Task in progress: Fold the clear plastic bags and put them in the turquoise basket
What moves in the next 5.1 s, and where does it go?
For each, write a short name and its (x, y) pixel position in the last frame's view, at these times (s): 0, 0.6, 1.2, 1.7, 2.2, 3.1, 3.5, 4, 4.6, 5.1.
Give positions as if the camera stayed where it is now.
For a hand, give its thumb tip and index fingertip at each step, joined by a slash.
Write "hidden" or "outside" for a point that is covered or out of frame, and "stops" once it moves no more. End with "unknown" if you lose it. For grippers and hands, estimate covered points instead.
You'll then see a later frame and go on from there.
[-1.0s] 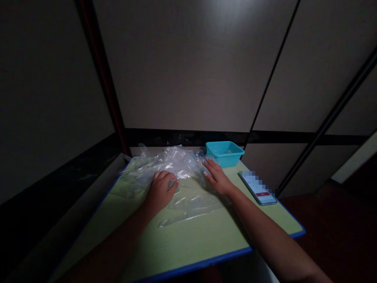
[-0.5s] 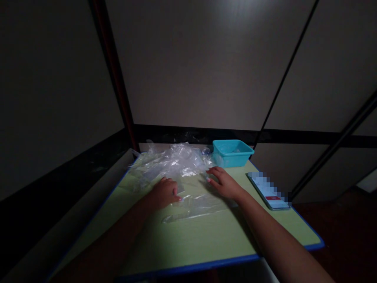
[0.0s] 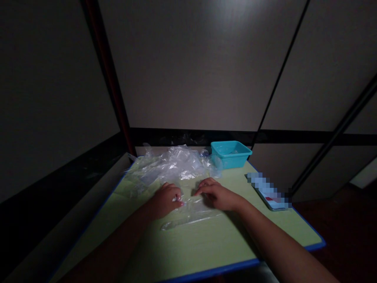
left hand: (181, 204)/(178, 202) (180, 200)/(181, 202) (180, 202)/(181, 204) (178, 201)/(181, 202) (177, 203)/(184, 204) (184, 206)/(185, 206) (188, 200)/(184, 207) (180, 189)/(183, 181) (183, 198)/(181, 177) (185, 195)/(186, 179)
right hand: (207, 197)/(194, 197) (207, 202)/(192, 203) (208, 204)/(192, 203) (209, 204)/(192, 204) (208, 205)/(193, 204) (204, 207)/(189, 195) (199, 216)/(189, 202) (199, 217)/(189, 202) unknown

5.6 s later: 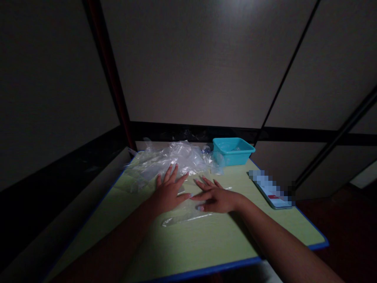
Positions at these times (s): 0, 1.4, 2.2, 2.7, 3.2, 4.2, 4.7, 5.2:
right hand: (201, 214)/(192, 199) (195, 226)/(187, 193) (194, 218)/(189, 192) (195, 212)/(189, 192) stops

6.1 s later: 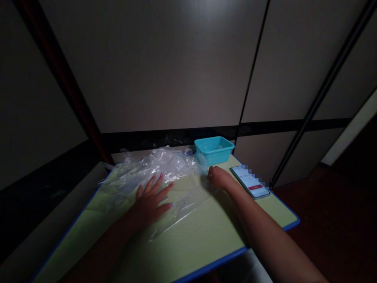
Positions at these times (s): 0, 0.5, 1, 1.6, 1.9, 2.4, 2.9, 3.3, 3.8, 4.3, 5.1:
clear plastic bag: (180, 206) (182, 207) (186, 206) (185, 207) (185, 207) (185, 209) (187, 209) stops
left hand: (170, 204)/(172, 185) (175, 210)/(180, 189) (178, 215)/(192, 203) (175, 220)/(194, 210) (179, 219)/(194, 205) (181, 220)/(195, 208) (187, 239)/(198, 208) (192, 250)/(200, 209) (194, 254)/(203, 214) (192, 261)/(202, 214) (192, 252)/(200, 211)
right hand: (207, 178)/(209, 175) (204, 182)/(209, 174) (205, 183)/(211, 176) (204, 184)/(208, 180) (202, 181)/(207, 175) (203, 184)/(208, 181) (204, 183)/(209, 180) (205, 184)/(210, 181) (204, 178)/(211, 181) (205, 181)/(212, 182) (203, 176)/(207, 182)

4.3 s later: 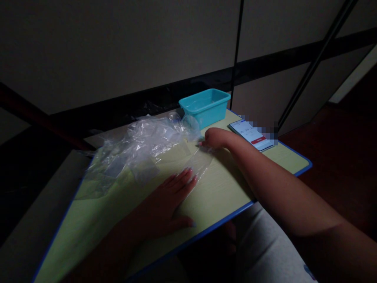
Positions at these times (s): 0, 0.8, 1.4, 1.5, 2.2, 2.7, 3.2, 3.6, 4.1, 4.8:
clear plastic bag: (185, 178) (184, 178) (183, 176) (184, 175) (187, 176) (186, 175) (186, 173) (185, 172) (186, 172) (181, 165)
left hand: (194, 226)/(198, 181) (193, 218)/(196, 178) (192, 215)/(196, 178) (191, 214)/(196, 178) (195, 223)/(197, 181) (193, 213)/(195, 180) (195, 212)/(196, 179) (192, 207)/(195, 178) (194, 208)/(195, 177) (192, 206)/(193, 173)
right hand: (199, 146)/(207, 145) (196, 141)/(201, 147) (197, 148)/(202, 150) (199, 147)/(202, 149) (202, 146)/(204, 147) (200, 143)/(205, 145) (194, 138)/(199, 139) (192, 136)/(196, 138) (193, 136)/(198, 137) (183, 130)/(188, 138)

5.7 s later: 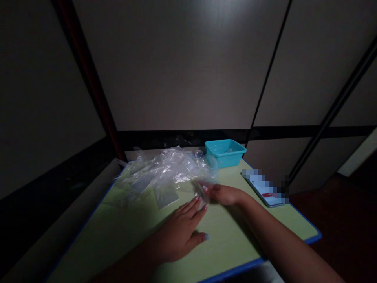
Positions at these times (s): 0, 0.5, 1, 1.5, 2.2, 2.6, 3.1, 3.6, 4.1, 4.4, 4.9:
clear plastic bag: (199, 200) (198, 202) (198, 200) (192, 212) (188, 213) (187, 213) (189, 214) stops
left hand: (206, 239)/(209, 210) (207, 239)/(209, 209) (205, 233)/(208, 207) (166, 178)/(183, 192) (173, 181)/(181, 189) (187, 193)/(185, 194) (187, 209)/(184, 187) (192, 217)/(187, 189) (189, 223)/(187, 187) (189, 226)/(186, 181) (194, 230)/(192, 185)
right hand: (202, 191)/(196, 188) (200, 199)/(191, 185) (199, 195)/(190, 196) (198, 199)/(191, 183) (200, 211)/(185, 197) (204, 214)/(186, 190) (206, 210)/(190, 185) (205, 207)/(189, 187) (203, 205)/(190, 186) (204, 207)/(189, 186) (203, 208)/(188, 191)

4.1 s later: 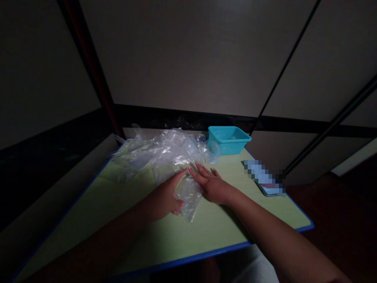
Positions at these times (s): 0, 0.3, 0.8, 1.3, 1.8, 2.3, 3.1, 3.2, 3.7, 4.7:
left hand: (187, 203)/(187, 169) (186, 206)/(186, 162) (191, 210)/(192, 168) (192, 209)/(191, 169) unknown
right hand: (201, 187)/(189, 169) (201, 189)/(189, 169) (200, 190)/(187, 173) (204, 193)/(194, 169) (206, 176)/(206, 178) (218, 199)/(202, 195) (212, 205)/(202, 195) (212, 205)/(202, 195) (213, 203)/(201, 192) (212, 182)/(209, 182)

